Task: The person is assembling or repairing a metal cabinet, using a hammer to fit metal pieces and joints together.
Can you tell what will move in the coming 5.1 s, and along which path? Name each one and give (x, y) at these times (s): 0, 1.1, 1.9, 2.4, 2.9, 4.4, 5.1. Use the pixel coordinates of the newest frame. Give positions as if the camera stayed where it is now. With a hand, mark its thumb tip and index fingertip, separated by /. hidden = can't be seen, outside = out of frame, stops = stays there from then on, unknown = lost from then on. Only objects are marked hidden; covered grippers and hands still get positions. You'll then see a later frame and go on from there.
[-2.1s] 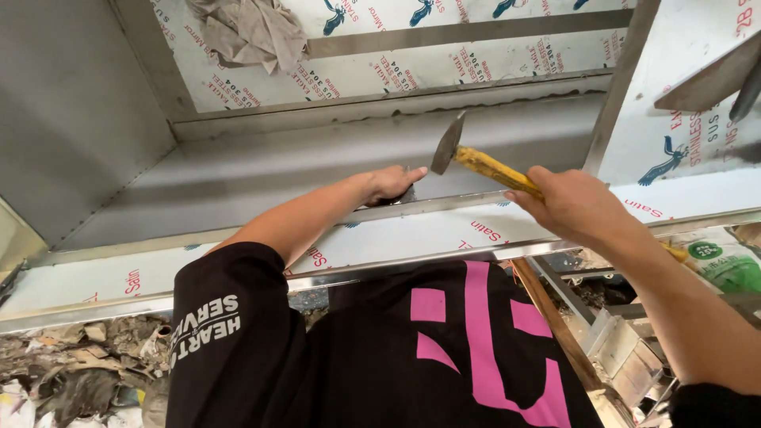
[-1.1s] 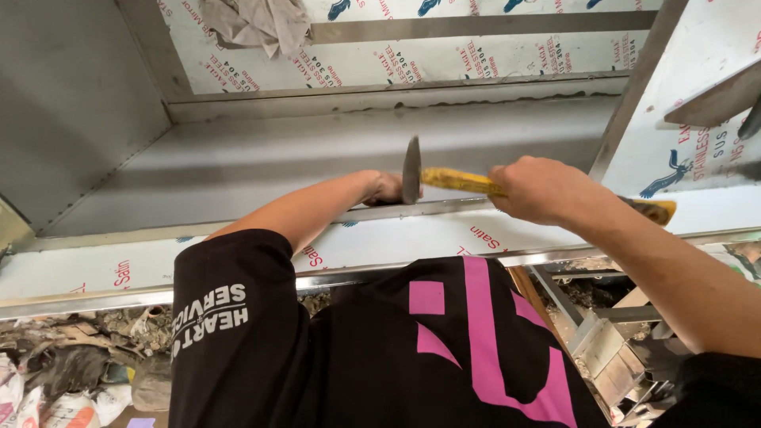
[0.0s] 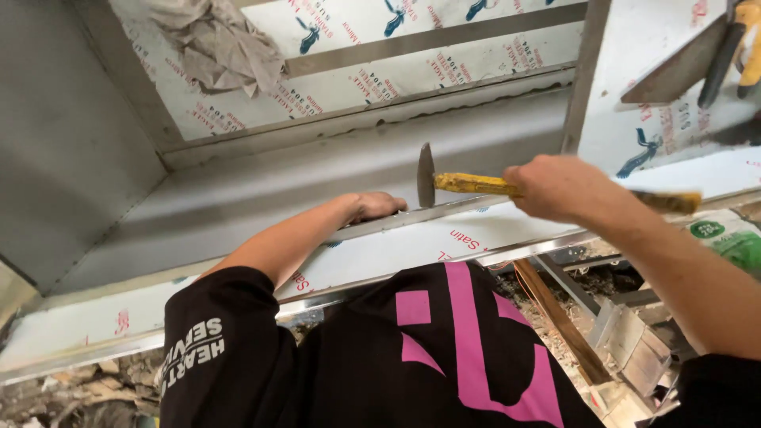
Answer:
yellow-handled hammer: (535, 190) (639, 176) (645, 162) (667, 170) (611, 205) (78, 346) (54, 375)
small rectangular metal block: (380, 216) hidden hidden (414, 145) (362, 266) outside outside
left hand: (405, 206)/(404, 217) (486, 192)/(487, 195) (472, 196)/(476, 188) (423, 98)/(422, 121) (322, 243)/(357, 226) outside outside
right hand: (518, 193)/(519, 185) (616, 176)/(608, 169) (622, 170)/(633, 161) (651, 183)/(659, 184) (592, 194)/(586, 195) (46, 337)/(63, 328) (18, 370)/(35, 341)

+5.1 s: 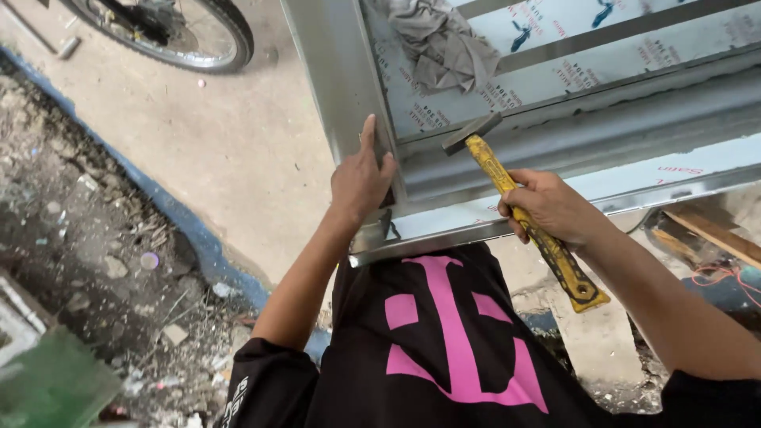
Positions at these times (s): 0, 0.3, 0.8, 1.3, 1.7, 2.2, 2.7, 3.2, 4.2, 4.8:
yellow-handled hammer: (521, 209) (520, 203) (502, 209) (495, 204) (502, 198) (511, 194) (528, 163) (494, 214) (485, 220) (481, 242)
small rectangular metal block: (380, 172) (382, 162) (389, 166) (390, 167) (387, 164) (388, 165) (389, 161) (390, 158) (387, 158) (389, 167)
left hand: (388, 159)/(362, 115) (392, 160)/(369, 129) (403, 209)/(381, 140) (401, 215)/(385, 147) (402, 206)/(387, 149) (402, 206)/(384, 149) (403, 203)/(385, 148) (404, 197)/(387, 144) (405, 199)/(386, 146) (407, 205)/(392, 153)
right hand: (503, 197)/(490, 188) (501, 188)/(491, 190) (487, 186)/(469, 172) (480, 182)/(459, 173) (483, 176)/(463, 173) (494, 167)/(475, 164) (503, 153)/(491, 146) (491, 177)/(470, 172) (472, 190)/(468, 177) (476, 202)/(468, 198)

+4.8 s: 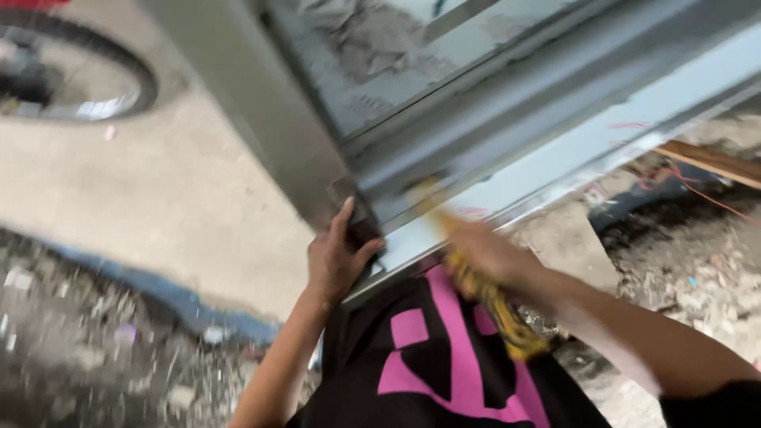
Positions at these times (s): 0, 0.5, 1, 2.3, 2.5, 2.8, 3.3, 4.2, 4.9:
yellow-handled hammer: (470, 267) (458, 273) (615, 243) outside outside outside outside outside outside
small rectangular metal block: (354, 214) (364, 219) (367, 237) outside outside outside outside outside outside
left hand: (385, 244)/(353, 198) (390, 241)/(353, 199) (384, 249)/(333, 212) outside outside outside outside outside outside
right hand: (454, 232)/(443, 222) (446, 254)/(431, 225) (609, 244)/(614, 183) outside outside outside outside outside outside

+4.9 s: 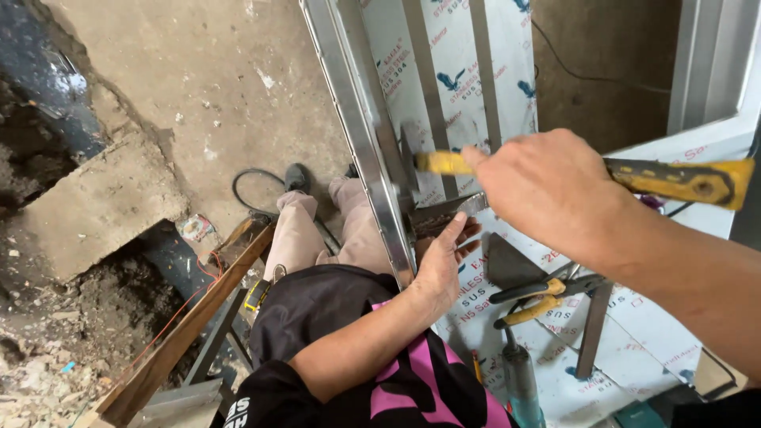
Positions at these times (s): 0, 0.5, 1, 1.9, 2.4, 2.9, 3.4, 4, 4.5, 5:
yellow-handled hammer: (559, 174) (539, 196) (546, 190) (551, 181) (546, 192) (520, 254) (518, 250) (532, 257) (627, 330) (545, 173)
small rectangular metal block: (446, 214) (443, 223) (445, 221) (443, 217) (445, 217) (443, 217) (447, 213) (447, 210) (481, 253) outside
left hand: (461, 219)/(471, 221) (463, 221)/(475, 223) (464, 224)/(472, 223) (463, 220)/(470, 219) (463, 220)/(473, 219) (467, 222)/(472, 222) (469, 225)/(468, 234) (446, 205)/(469, 214) (474, 236)/(488, 253) outside
right hand: (495, 172)/(482, 148) (479, 185)/(482, 178) (489, 189)/(483, 169) (487, 183)/(476, 164) (491, 194)/(482, 181) (491, 223)/(485, 194) (491, 216)/(489, 220) (508, 221)/(504, 192) (637, 301)/(636, 249) (584, 112)/(569, 107)

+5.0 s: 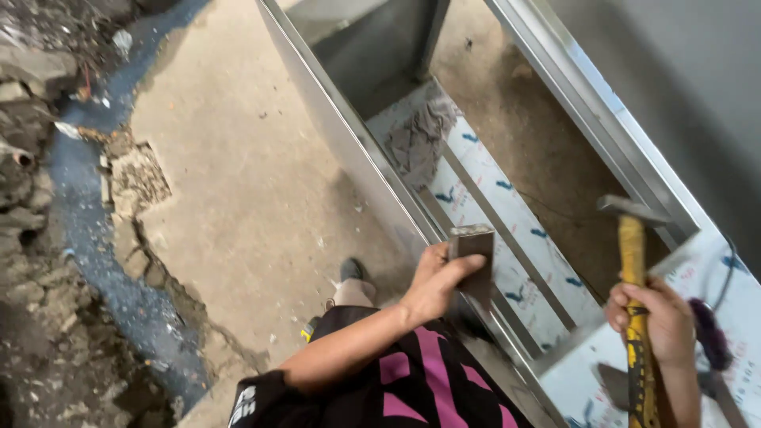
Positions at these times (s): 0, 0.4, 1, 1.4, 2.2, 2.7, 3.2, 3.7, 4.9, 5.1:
yellow-handled hammer: (636, 321) (491, 214) (405, 100) (337, 38) (306, 4) outside outside outside (318, 24) (319, 30)
small rectangular metal block: (472, 264) (317, 25) outside outside outside outside outside outside outside outside
left hand: (477, 261)/(487, 259) outside outside outside outside outside outside outside outside outside
right hand: (637, 287)/(626, 285) (489, 187)/(481, 193) (408, 81)/(405, 87) (351, 24)/(349, 31) outside/(341, 14) outside/(327, 18) outside/(345, 19) outside/(320, 19) (335, 10)/(357, 35) (336, 15)/(358, 40)

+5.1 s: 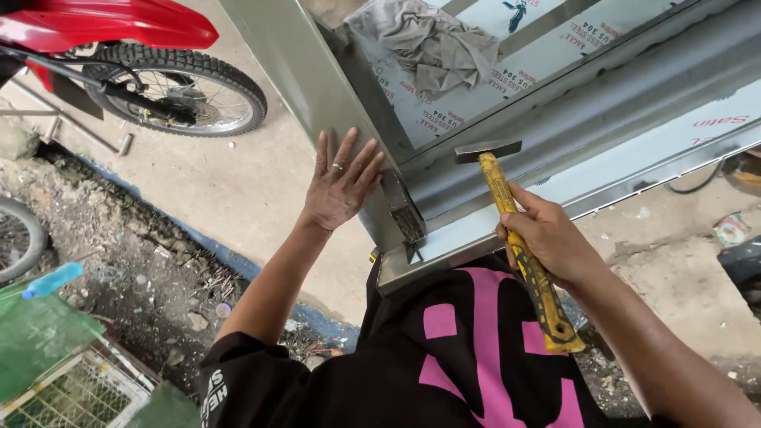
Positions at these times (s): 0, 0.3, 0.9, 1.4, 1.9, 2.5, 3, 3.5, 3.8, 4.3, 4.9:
yellow-handled hammer: (520, 241) (530, 231) (517, 210) (532, 199) (486, 213) (517, 180) (469, 202) (486, 174) (461, 171) (492, 133) (479, 124)
small rectangular metal block: (403, 206) (403, 206) (390, 197) (389, 199) (389, 193) (381, 177) (371, 170) (360, 152) (352, 136) (348, 132) (339, 117)
left hand: (377, 177)/(380, 152) (397, 215)/(377, 168) (401, 229)/(383, 176) (402, 215)/(382, 170) (399, 211)/(380, 169) (393, 198)/(370, 148) (383, 193)/(359, 141) (376, 180)/(346, 124) (373, 180)/(340, 117) (369, 165)/(337, 106) (363, 153)/(324, 91)
right hand: (504, 218)/(502, 179) (516, 209)/(509, 169) (508, 187)/(498, 166) (522, 165)/(513, 150) (473, 185)/(467, 167) (500, 158)/(502, 139) (465, 165)/(456, 159) (476, 147)/(463, 129) (452, 158)/(436, 137) (473, 111)/(469, 95) (470, 116)/(462, 115)

